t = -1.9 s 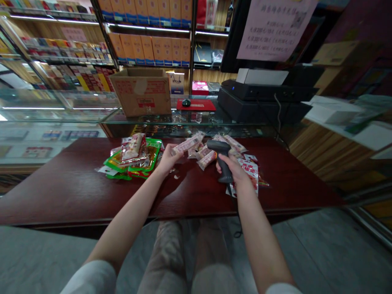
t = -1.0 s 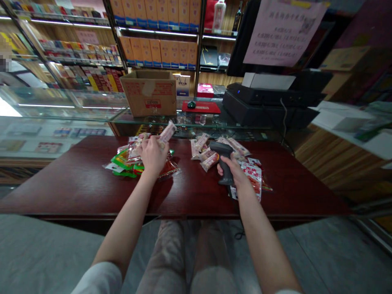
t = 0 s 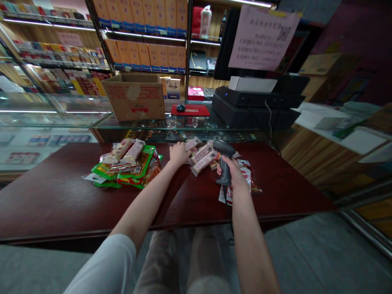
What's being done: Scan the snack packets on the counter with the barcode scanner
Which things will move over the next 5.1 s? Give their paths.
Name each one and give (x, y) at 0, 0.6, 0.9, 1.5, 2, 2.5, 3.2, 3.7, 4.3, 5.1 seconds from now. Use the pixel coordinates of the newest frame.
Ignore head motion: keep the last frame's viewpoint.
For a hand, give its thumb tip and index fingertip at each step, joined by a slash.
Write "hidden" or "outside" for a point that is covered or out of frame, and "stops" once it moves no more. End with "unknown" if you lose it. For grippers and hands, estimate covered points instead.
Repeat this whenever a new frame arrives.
black barcode scanner: (225, 160) (211, 166) (210, 166) (211, 167) (217, 162) (217, 161) (210, 167) (212, 166) (224, 160) (219, 161)
pale wrapped snack bar: (191, 145) (171, 153) (174, 153) (128, 139) (151, 148) stops
pale wrapped snack bar: (176, 160) (176, 160) (176, 160) (176, 160) (176, 160) (182, 149) (173, 155) (143, 137) (128, 152) (128, 152)
left hand: (189, 151)/(186, 148) (165, 162)/(166, 152) (166, 162)/(167, 153) (130, 150)/(121, 145) (174, 152)/(172, 148) (184, 157)/(179, 153) (169, 165)/(170, 153) (146, 150)/(138, 141) (180, 152)/(176, 149) (186, 153)/(180, 150)
right hand: (220, 156)/(221, 156) (204, 163)/(207, 162) (203, 164)/(206, 163) (204, 163)/(206, 163) (212, 159)/(214, 160) (213, 158)/(214, 162) (202, 166)/(205, 164) (206, 163)/(208, 162) (220, 156)/(219, 156) (213, 158)/(215, 160)

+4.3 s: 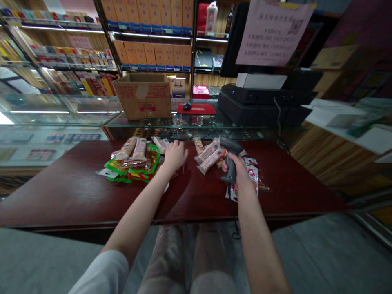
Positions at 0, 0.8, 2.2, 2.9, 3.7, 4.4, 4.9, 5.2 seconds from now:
black barcode scanner: (231, 158) (226, 158) (216, 166) (230, 159) (221, 161) (219, 164) (219, 163) (223, 162)
pale wrapped snack bar: (199, 146) (193, 145) (179, 143) (155, 148) stops
pale wrapped snack bar: (207, 152) (207, 152) (207, 152) (207, 152) (189, 147) (157, 137) (148, 145) (148, 144)
left hand: (187, 149)/(183, 147) (192, 151)/(186, 148) (173, 149)/(173, 144) (196, 154)/(191, 149) (182, 159)/(181, 151) (159, 151)/(151, 141) (156, 151)/(148, 145) (160, 152)/(150, 141)
right hand: (228, 153)/(226, 154) (221, 155)/(222, 157) (210, 163)/(210, 163) (225, 155)/(225, 156) (214, 159)/(216, 160) (212, 161)/(213, 160) (213, 161)/(214, 161) (219, 158)/(219, 159)

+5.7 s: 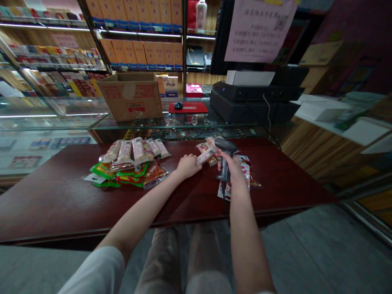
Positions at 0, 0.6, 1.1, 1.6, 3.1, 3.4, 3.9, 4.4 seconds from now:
black barcode scanner: (225, 158) (207, 163) (207, 162) (208, 163) (227, 157) (209, 155) (213, 156) (214, 154)
pale wrapped snack bar: (206, 155) (172, 148) (171, 148) (131, 142) (132, 146) (132, 146) (132, 146) hidden
pale wrapped snack bar: hidden hidden hidden hidden (184, 149) (176, 148) (178, 149) (144, 132)
left hand: (201, 165)/(196, 162) (166, 158)/(165, 151) (166, 157)/(165, 149) (139, 149)/(133, 144) (178, 152)/(188, 147) (172, 148)/(178, 147) (173, 150)/(179, 150) (149, 144)/(142, 131)
right hand: (220, 152)/(221, 151) (201, 162)/(201, 159) (201, 160)/(202, 159) (202, 160)/(202, 158) (223, 150)/(220, 150) (203, 150)/(202, 151) (208, 151)/(206, 151) (210, 150)/(207, 149)

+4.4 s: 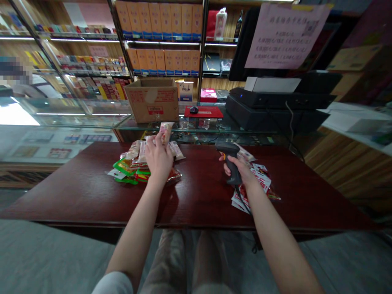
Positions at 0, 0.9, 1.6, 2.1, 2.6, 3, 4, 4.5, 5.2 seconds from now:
black barcode scanner: (232, 161) (263, 163) (251, 162) (230, 165) (229, 165) (235, 162) (276, 163) (265, 167) (230, 161)
pale wrapped snack bar: (164, 134) (156, 147) stops
pale wrapped snack bar: hidden hidden (210, 147) (190, 146) (190, 146) (147, 139) (150, 146) stops
pale wrapped snack bar: hidden (232, 156) (232, 156) hidden hidden hidden (231, 155) (216, 165) (194, 146)
left hand: (168, 146)/(163, 133) (225, 157)/(225, 147) (210, 161)/(210, 145) (188, 162)/(187, 143) (188, 161)/(189, 143) (156, 145)/(145, 139) (242, 163)/(231, 155) (207, 164)/(208, 153) (188, 157)/(190, 146)
right hand: (228, 157)/(224, 155) (256, 153)/(255, 156) (244, 154)/(243, 157) (226, 163)/(223, 161) (225, 164)/(222, 162) (230, 160)/(226, 158) (272, 159)/(265, 160) (258, 161)/(255, 164) (225, 156)/(223, 155)

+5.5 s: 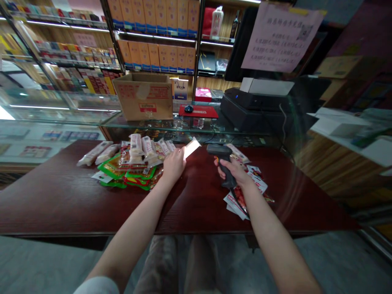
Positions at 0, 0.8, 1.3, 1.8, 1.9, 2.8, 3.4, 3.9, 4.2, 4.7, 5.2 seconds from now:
black barcode scanner: (224, 163) (224, 164) (226, 163) (268, 162) (272, 163) (264, 167) (223, 163) (222, 167) (230, 163) (256, 159) (272, 163)
pale wrapped snack bar: (190, 149) (170, 146) (167, 147) (172, 153) stops
pale wrapped snack bar: (232, 157) (232, 157) (232, 157) (232, 157) (232, 157) hidden (186, 148) (185, 148) (184, 147) (189, 153) (186, 160)
left hand: (182, 159)/(184, 148) (173, 158)/(169, 148) (178, 160)/(173, 150) (211, 167)/(211, 161) (220, 165)/(218, 157) unknown
right hand: (220, 161)/(218, 159) (219, 161)/(217, 160) (221, 160)/(219, 159) (265, 157)/(259, 157) (268, 159)/(261, 158) (261, 160)/(252, 162) (220, 160)/(215, 160) (218, 166)/(215, 167) (226, 160)/(221, 159) (250, 153)/(246, 155) (270, 156)/(264, 156)

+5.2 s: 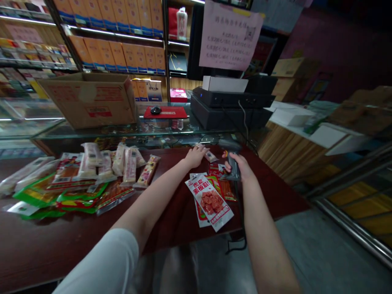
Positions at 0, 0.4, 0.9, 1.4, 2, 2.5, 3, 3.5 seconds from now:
black barcode scanner: (233, 159) (232, 160) (217, 166) (211, 167) (211, 166) (217, 163) (231, 174) (209, 165)
pale wrapped snack bar: (208, 154) (199, 159) (172, 150) (166, 157) (168, 167) (160, 162) (156, 169) (156, 169)
red and white snack packet: (209, 202) (209, 202) (209, 202) (209, 202) (209, 202) (209, 202) (202, 192) (178, 173)
left hand: (199, 158)/(209, 150) (195, 158)/(201, 154) (168, 159)/(164, 153) (163, 165)/(158, 160) (169, 170)/(161, 163) (169, 175)/(164, 164) (203, 215)/(209, 194) (186, 184)/(181, 174)
right hand: (230, 152)/(226, 153) (227, 153)/(224, 154) (213, 165)/(209, 164) (205, 167)/(204, 165) (206, 165)/(203, 165) (213, 162)/(209, 162) (224, 167)/(222, 169) (205, 158)/(203, 160)

